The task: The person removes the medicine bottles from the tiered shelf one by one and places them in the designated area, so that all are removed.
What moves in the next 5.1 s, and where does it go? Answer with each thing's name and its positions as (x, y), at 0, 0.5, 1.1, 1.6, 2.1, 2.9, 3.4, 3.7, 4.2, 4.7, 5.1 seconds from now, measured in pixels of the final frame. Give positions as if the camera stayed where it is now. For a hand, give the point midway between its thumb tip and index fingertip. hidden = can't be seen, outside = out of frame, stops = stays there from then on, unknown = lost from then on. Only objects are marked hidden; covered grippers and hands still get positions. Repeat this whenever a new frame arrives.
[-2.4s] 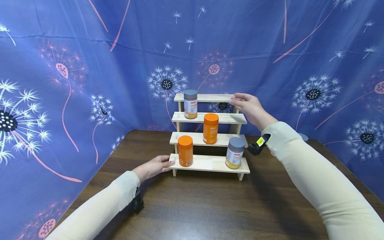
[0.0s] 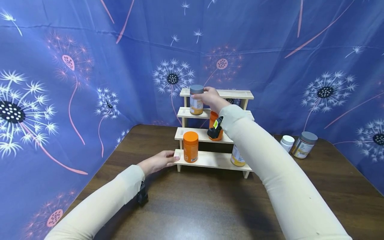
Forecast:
gray-lidded medicine bottle with white and yellow label: (197, 100) (196, 101) (197, 101) (202, 95) (208, 93) (226, 93) (234, 96) (240, 100) (244, 100) (247, 101) (252, 102)
right hand: (201, 91) (200, 92) (202, 91) (207, 85) (213, 84) (233, 84) (242, 86) (248, 89) (252, 90) (256, 91) (261, 93)

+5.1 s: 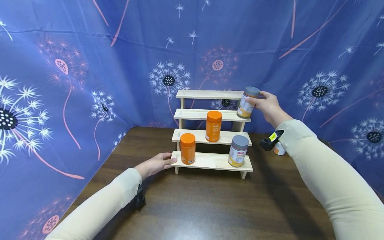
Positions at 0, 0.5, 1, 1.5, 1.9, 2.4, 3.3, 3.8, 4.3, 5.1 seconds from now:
gray-lidded medicine bottle with white and yellow label: (248, 103) (258, 103) (271, 109) (273, 120) (274, 127) (272, 134) (269, 141) stops
right hand: (256, 93) (266, 93) (279, 100) (279, 111) (280, 118) (279, 127) (274, 135) (274, 136) (276, 135) (280, 130)

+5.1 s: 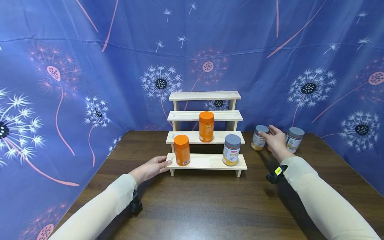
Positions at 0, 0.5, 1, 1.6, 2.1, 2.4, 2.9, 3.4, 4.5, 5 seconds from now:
right hand: (271, 128) (273, 125) (268, 121) (256, 116) (249, 116) (247, 116) (236, 114) (226, 115) (212, 119) (212, 120)

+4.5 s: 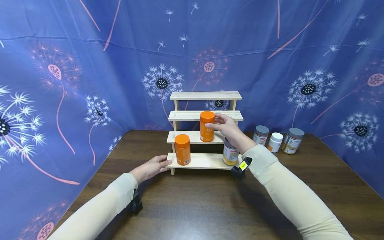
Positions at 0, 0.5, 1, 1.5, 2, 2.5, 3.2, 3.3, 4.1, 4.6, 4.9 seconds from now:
orange medicine bottle: (207, 127) (207, 126) (207, 126) (210, 124) (212, 124) (219, 114) (233, 111) (235, 112) (250, 117) (269, 125) (279, 128)
right hand: (213, 118) (212, 120) (213, 120) (216, 118) (218, 117) (226, 108) (240, 105) (242, 106) (259, 111) (278, 119) (288, 123)

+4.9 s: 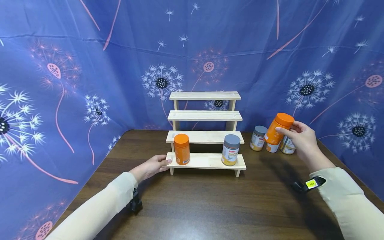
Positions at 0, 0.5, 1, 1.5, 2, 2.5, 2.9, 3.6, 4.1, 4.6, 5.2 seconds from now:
orange medicine bottle: (278, 129) (289, 136) (295, 144) (299, 150) (302, 153) stops
right hand: (287, 123) (299, 132) (307, 140) (312, 147) (313, 150) (315, 151) (316, 151) (318, 147) (320, 139) (317, 134) (310, 131)

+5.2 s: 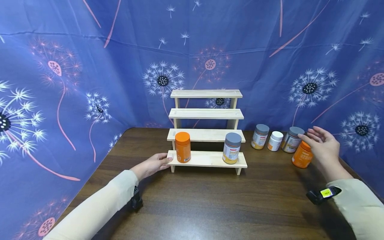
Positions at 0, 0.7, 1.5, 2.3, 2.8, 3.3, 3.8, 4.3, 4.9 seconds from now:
right hand: (312, 130) (296, 131) (273, 134) (261, 136) (251, 139) (246, 140) (242, 142) (239, 144) (237, 143)

